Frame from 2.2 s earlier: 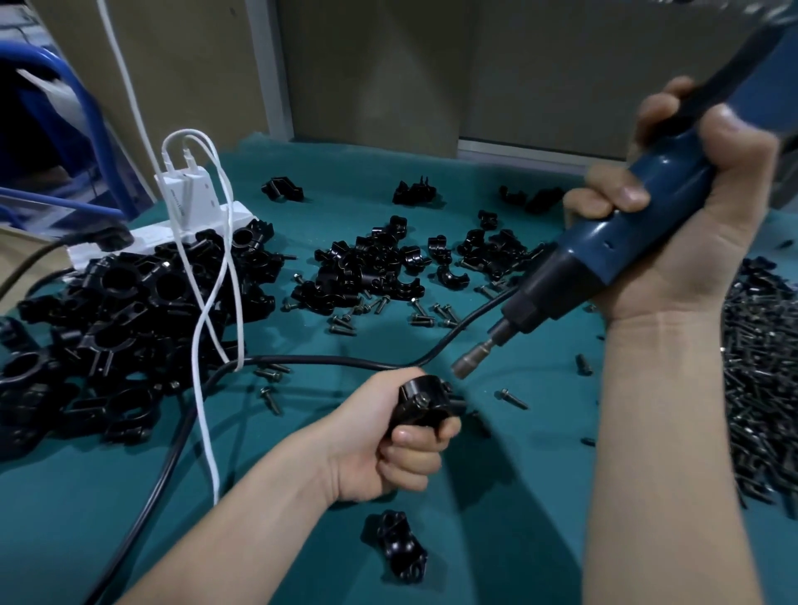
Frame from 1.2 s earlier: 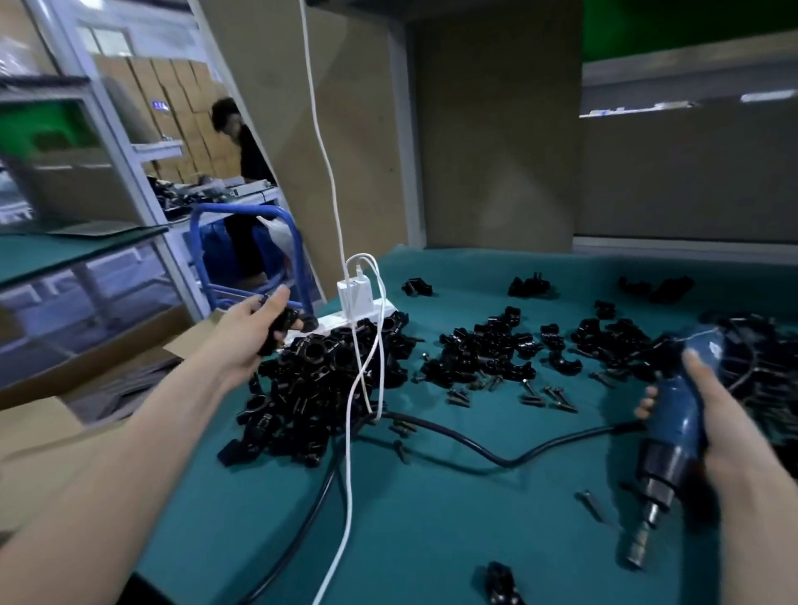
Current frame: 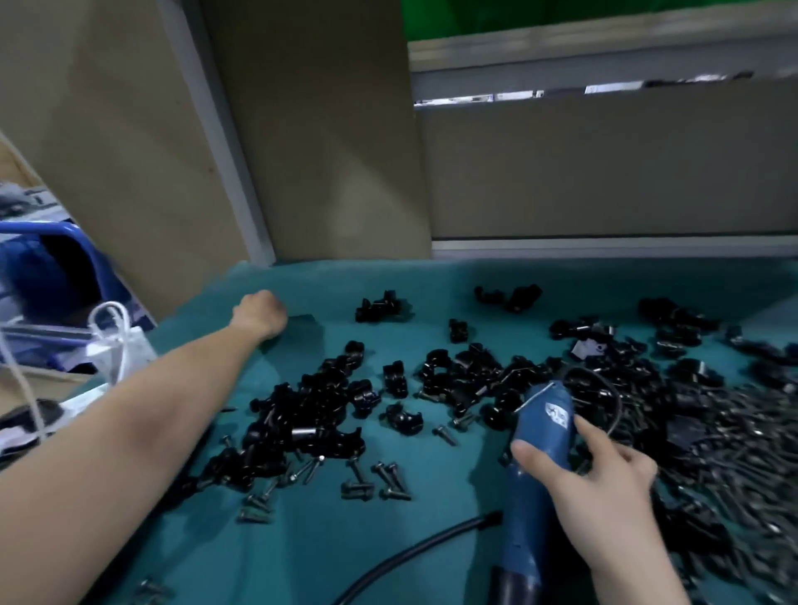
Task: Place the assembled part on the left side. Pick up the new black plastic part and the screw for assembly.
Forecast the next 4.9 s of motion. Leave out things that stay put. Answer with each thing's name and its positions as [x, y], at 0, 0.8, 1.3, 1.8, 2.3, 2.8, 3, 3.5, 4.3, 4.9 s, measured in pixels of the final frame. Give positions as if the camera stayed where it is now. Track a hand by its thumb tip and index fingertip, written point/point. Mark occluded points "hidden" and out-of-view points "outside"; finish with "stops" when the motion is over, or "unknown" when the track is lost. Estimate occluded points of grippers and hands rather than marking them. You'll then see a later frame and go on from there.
blue electric screwdriver: [534, 493] outside stops
black plastic clamp assembly: [320, 355] [475, 354] [293, 546] [328, 555] [337, 523] [329, 530] [317, 536] [389, 584] [389, 585] [386, 591]
left hand: [276, 308]/[275, 316] [469, 377]/[485, 362] [301, 548]/[312, 463] [333, 566]/[338, 548] [332, 562]/[310, 465] [315, 552]/[322, 522] [300, 580]/[303, 527] outside outside/[366, 562] outside/[375, 598]
right hand: [518, 430]/[569, 401] [492, 362]/[514, 352] [393, 494]/[376, 489] [361, 507]/[362, 458] [302, 540]/[311, 496] [294, 566]/[322, 521] [305, 586]/[317, 532] outside/[355, 593] outside/[359, 561] [587, 420]/[591, 414]

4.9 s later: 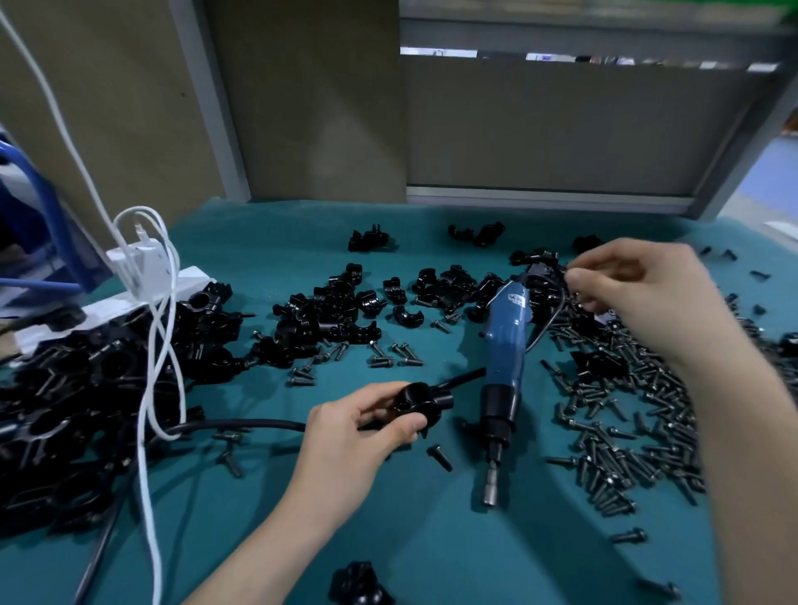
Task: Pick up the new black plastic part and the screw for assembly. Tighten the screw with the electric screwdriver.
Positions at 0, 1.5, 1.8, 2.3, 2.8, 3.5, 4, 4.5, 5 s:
blue electric screwdriver: [504, 362] [504, 362] [504, 362] [504, 362] [504, 362] [504, 362] [504, 362] [531, 344] [531, 276]
black plastic clamp assembly: [420, 403] [413, 402] [411, 405] [402, 413] [416, 389] [373, 386] [372, 402] [377, 410] [368, 417]
metal screw: hidden hidden hidden [398, 403] [400, 372] [372, 364] [371, 385] [376, 385] [373, 394]
left hand: [426, 420]/[427, 388] [421, 413]/[419, 389] [426, 413]/[423, 392] [429, 421]/[426, 403] [419, 407]/[408, 362] [400, 390]/[426, 380] [406, 391]/[418, 387] [413, 391]/[413, 412] [417, 409]/[405, 431]
right hand: [560, 273]/[562, 270] [375, 328]/[361, 321] [408, 385]/[399, 378] [404, 400]/[393, 398] [422, 405]/[410, 368] [387, 403]/[388, 368] [458, 340]/[452, 332] [497, 309]/[508, 321] [559, 229]/[511, 235]

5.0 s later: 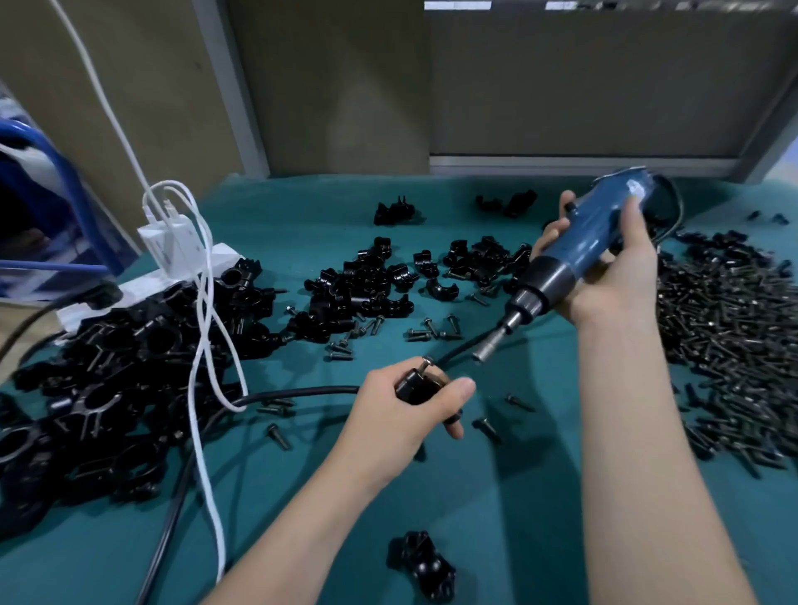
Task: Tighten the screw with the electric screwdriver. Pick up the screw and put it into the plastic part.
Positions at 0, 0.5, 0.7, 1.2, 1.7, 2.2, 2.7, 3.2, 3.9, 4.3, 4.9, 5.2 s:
blue electric screwdriver: [580, 243] [597, 246] [584, 239] [581, 235] [574, 236] [570, 237] [566, 238] [562, 238] [588, 265] [533, 316] stops
black plastic clamp assembly: [420, 389] [425, 400] [419, 397] [416, 397] [408, 392] [409, 391] [409, 392] [407, 388] [373, 370] [397, 382] [415, 391] [401, 381]
left hand: [473, 381]/[459, 404] [461, 401]/[453, 421] [459, 401]/[443, 417] [451, 400]/[439, 417] [446, 389]/[444, 419] [444, 391]/[437, 419] [443, 390]/[436, 416] [446, 382]/[441, 415] [378, 316]/[398, 352] [363, 328]/[409, 331] [388, 342]/[423, 346] [373, 320]/[411, 346]
right hand: [615, 190]/[559, 199] [612, 192]/[599, 197] [598, 186]/[579, 191] [592, 187]/[578, 184] [586, 190]/[577, 183] [577, 192]/[568, 185] [575, 192]/[564, 186] [568, 192]/[560, 188] [612, 198]/[567, 237] [546, 249]/[542, 292] [660, 323]/[663, 335] [624, 393]/[619, 388]

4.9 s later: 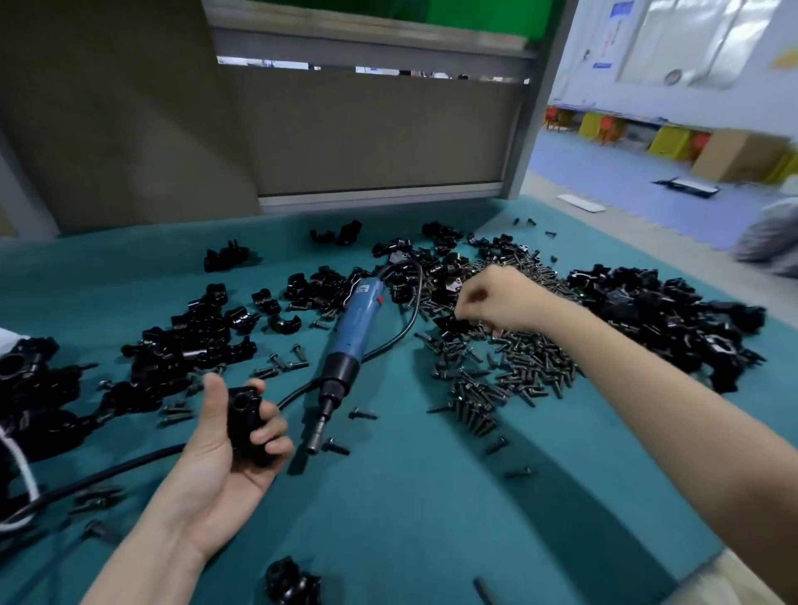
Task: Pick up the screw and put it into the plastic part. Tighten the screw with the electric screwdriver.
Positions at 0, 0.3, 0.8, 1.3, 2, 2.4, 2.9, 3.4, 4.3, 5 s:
blue electric screwdriver: [352, 334] [352, 334] [352, 334] [352, 334] [352, 334] [352, 334] [352, 334] [352, 334] [385, 270] [382, 273]
black plastic clamp assembly: [247, 424] [240, 420] [251, 414] [255, 420] [270, 430] [259, 436] [262, 442] [261, 440] [215, 430] [246, 437]
metal screw: hidden hidden hidden hidden [493, 379] [414, 389] [262, 408] [263, 415] [219, 403] [268, 417]
left hand: [198, 384]/[257, 380] [194, 368]/[246, 383] [248, 384]/[272, 379] [245, 380]/[275, 382] [269, 379]/[301, 396] [264, 376]/[285, 420] [268, 380]/[279, 427] [265, 382]/[274, 429] [199, 380]/[215, 403] [245, 390]/[252, 421]
right hand: [458, 312]/[460, 321] [446, 373]/[442, 370] [446, 404]/[440, 392] [468, 353]/[463, 352] [511, 400]/[492, 384] [273, 395]/[275, 379] [268, 408]/[277, 406] [270, 418]/[283, 418] [372, 233]/[363, 248] [378, 227]/[369, 232]

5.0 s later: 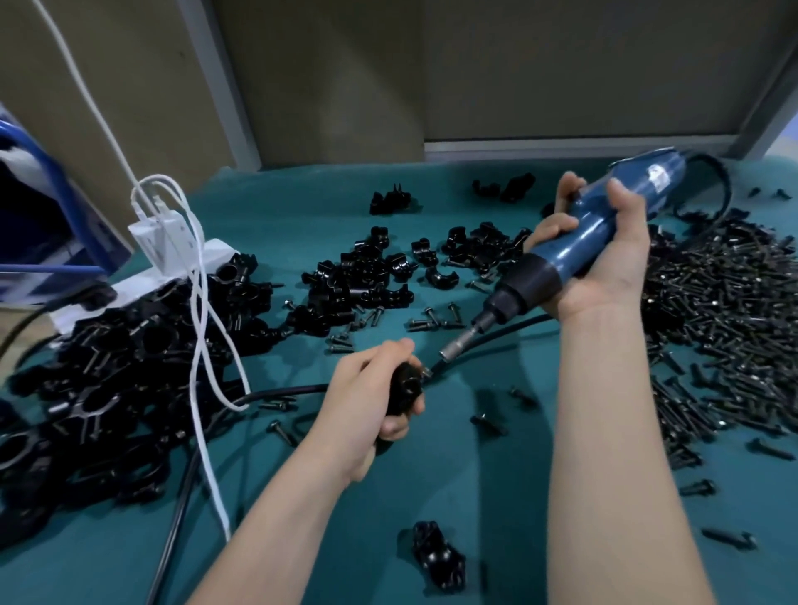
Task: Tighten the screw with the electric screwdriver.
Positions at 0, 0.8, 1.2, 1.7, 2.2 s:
blue electric screwdriver: [577, 240] [555, 219] [547, 215] [543, 213] [539, 212]
left hand: [407, 341]/[411, 374] [406, 346]/[404, 379] [400, 346]/[396, 378] stops
right hand: [595, 180]/[576, 186] [558, 170]/[546, 162] [549, 168]/[537, 160] [542, 165]/[532, 159] [538, 164]/[527, 158]

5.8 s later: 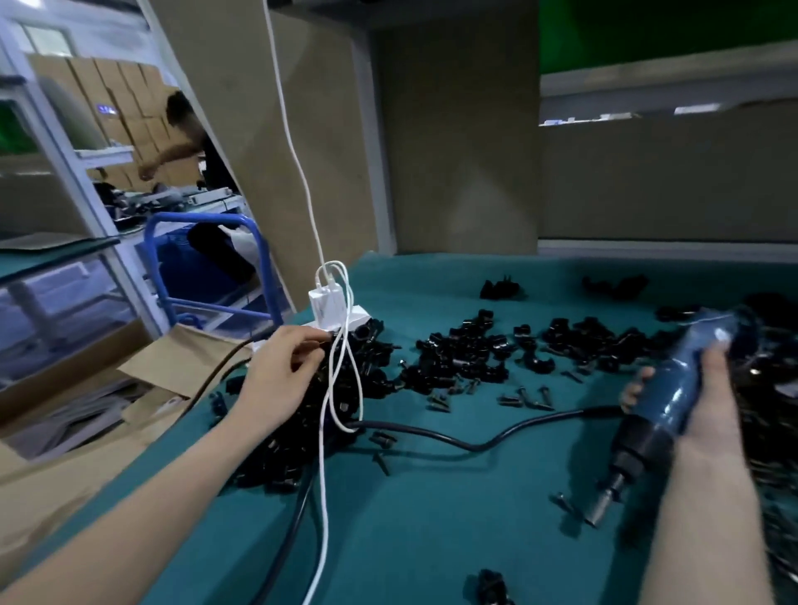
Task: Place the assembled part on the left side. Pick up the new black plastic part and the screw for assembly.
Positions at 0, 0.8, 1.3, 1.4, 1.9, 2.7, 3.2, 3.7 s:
blue electric screwdriver: [667, 397] [642, 406] [652, 398] [654, 396] [649, 403] stops
black plastic clamp piece with screws: [503, 289] [503, 289] hidden hidden hidden [517, 400] [550, 409] [535, 400]
black plastic clamp half: [597, 286] [597, 286] [597, 286] [597, 286] [578, 315] [526, 394] [572, 410] [559, 406]
left hand: [317, 352]/[329, 339] [495, 295]/[497, 269] [523, 262]/[524, 241] [561, 266]/[562, 247] [615, 276]/[602, 279] [501, 368]/[526, 367] [540, 429]/[541, 402] [512, 399]/[545, 402]
right hand: [719, 337]/[656, 355] [642, 361]/[686, 372] [672, 360]/[689, 361] [676, 357]/[690, 358] [716, 348]/[722, 337] [584, 374]/[592, 360] [549, 422]/[568, 405] [542, 417]/[550, 390]

